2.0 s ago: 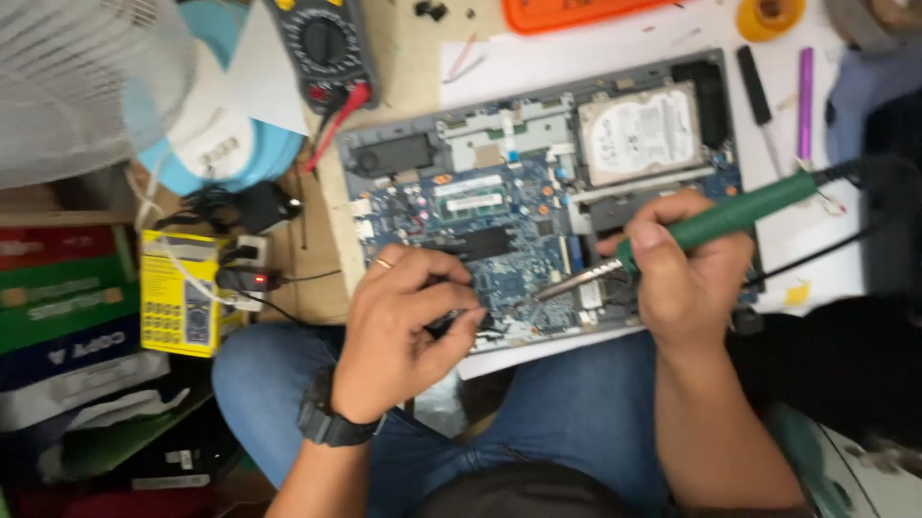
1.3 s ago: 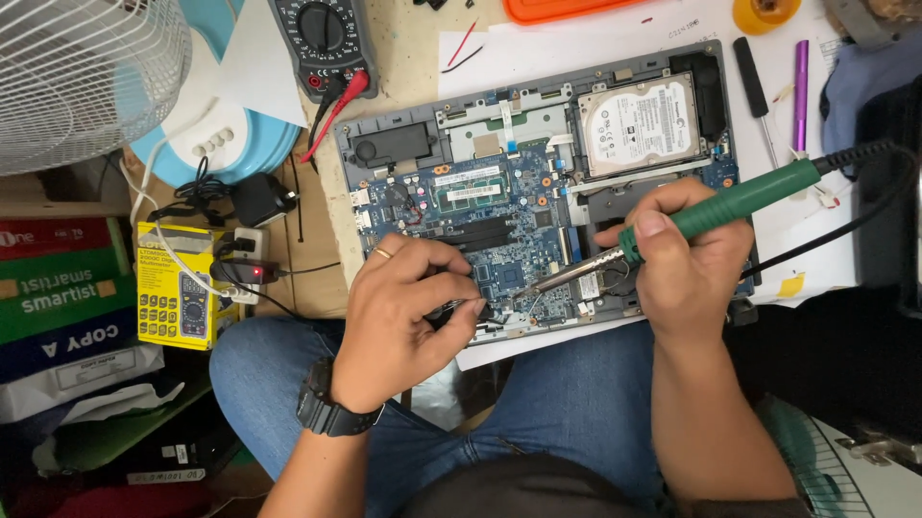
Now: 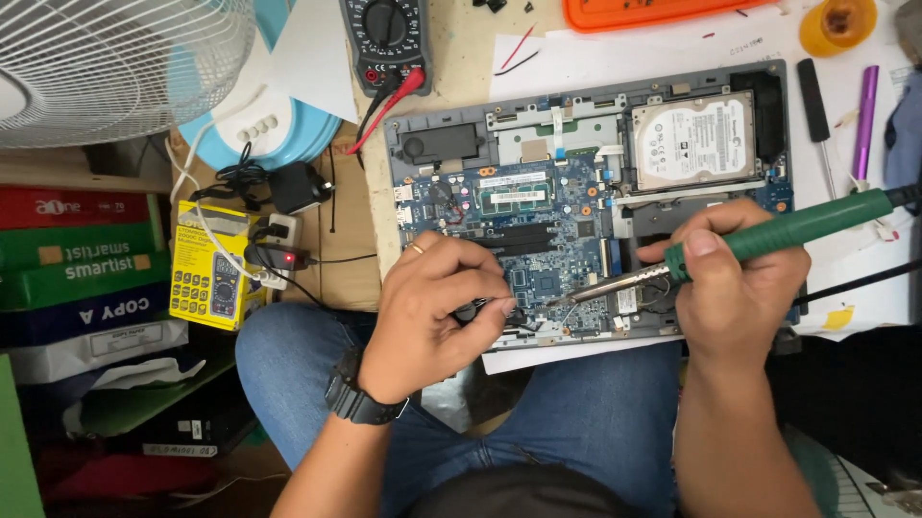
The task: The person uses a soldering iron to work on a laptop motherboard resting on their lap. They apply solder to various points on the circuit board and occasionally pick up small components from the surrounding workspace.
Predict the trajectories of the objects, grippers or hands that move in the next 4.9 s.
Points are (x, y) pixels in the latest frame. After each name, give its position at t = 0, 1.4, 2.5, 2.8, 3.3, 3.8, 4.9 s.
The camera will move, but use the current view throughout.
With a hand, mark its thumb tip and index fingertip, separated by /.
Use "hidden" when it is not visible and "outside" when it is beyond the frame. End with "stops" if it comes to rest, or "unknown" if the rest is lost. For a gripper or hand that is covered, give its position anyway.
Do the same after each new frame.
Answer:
green-handled soldering iron: (732, 248) (744, 249) (751, 251) (744, 252) (735, 249) (729, 249) (725, 248)
small black spool of solder wire: (470, 311) (465, 311) (438, 301) (439, 302) (449, 299) stops
left hand: (511, 298)/(510, 301) (504, 297)/(505, 304) (461, 283)/(456, 290) (463, 284)/(458, 291) (473, 282)/(470, 291) stops
right hand: (693, 234)/(676, 242) (707, 237)/(691, 240) (721, 251)/(706, 247) (711, 247)/(700, 247) (705, 240)/(689, 243) (698, 239)/(684, 242) (696, 237)/(680, 243)

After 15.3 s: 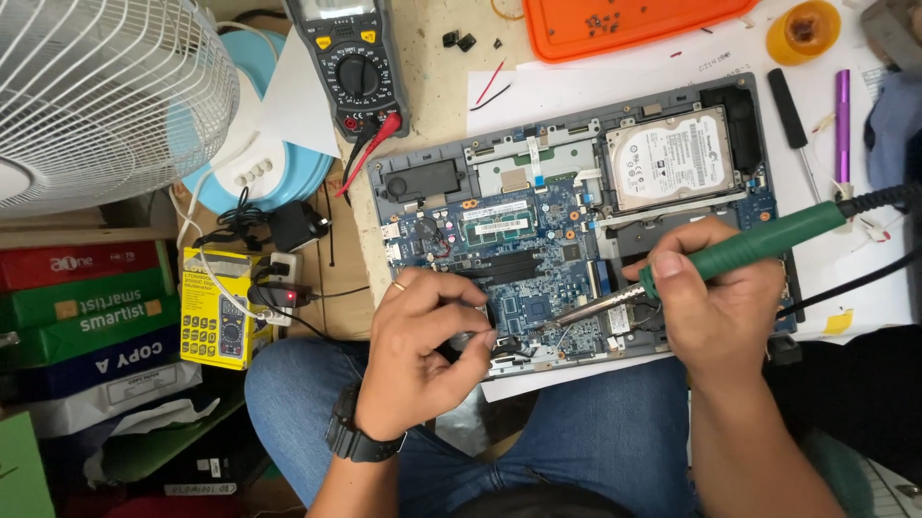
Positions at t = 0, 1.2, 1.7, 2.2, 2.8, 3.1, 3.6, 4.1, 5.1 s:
left hand: (491, 331)/(487, 336) (506, 336)/(504, 339) (506, 335)/(504, 338) (507, 335)/(503, 340) (511, 337)/(506, 338) (508, 337)/(504, 339) (504, 338)/(504, 340) (505, 334)/(503, 343) (502, 333)/(498, 335)

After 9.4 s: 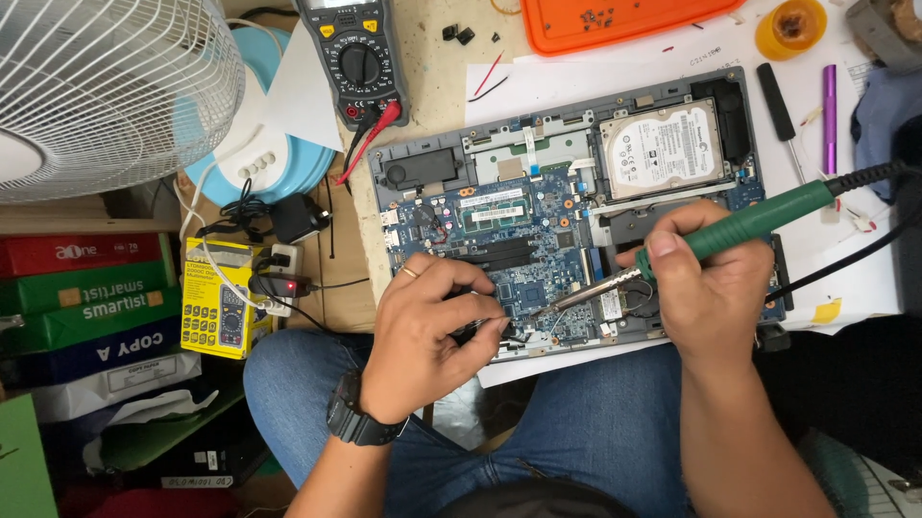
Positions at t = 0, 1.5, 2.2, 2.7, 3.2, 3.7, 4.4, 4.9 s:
green-handled soldering iron: (687, 245) (689, 245) (700, 243) (701, 244) (699, 242) (697, 241) (708, 243) (698, 243)
small black spool of solder wire: (464, 332) (457, 327) (452, 331) (452, 331) (453, 331) (452, 331) (446, 321) (445, 318)
left hand: (503, 318)/(501, 320) (498, 312)/(496, 315) (487, 310)/(486, 320) (488, 312)/(486, 319) (487, 311)/(486, 320) (487, 311)/(486, 318) (481, 303)/(477, 305) (476, 301)/(468, 311)
right hand: (654, 232)/(650, 250) (653, 230)/(651, 248) (662, 230)/(654, 243) (665, 230)/(659, 241) (661, 231)/(655, 241) (661, 231)/(654, 242) (680, 231)/(663, 238) (664, 234)/(655, 251)

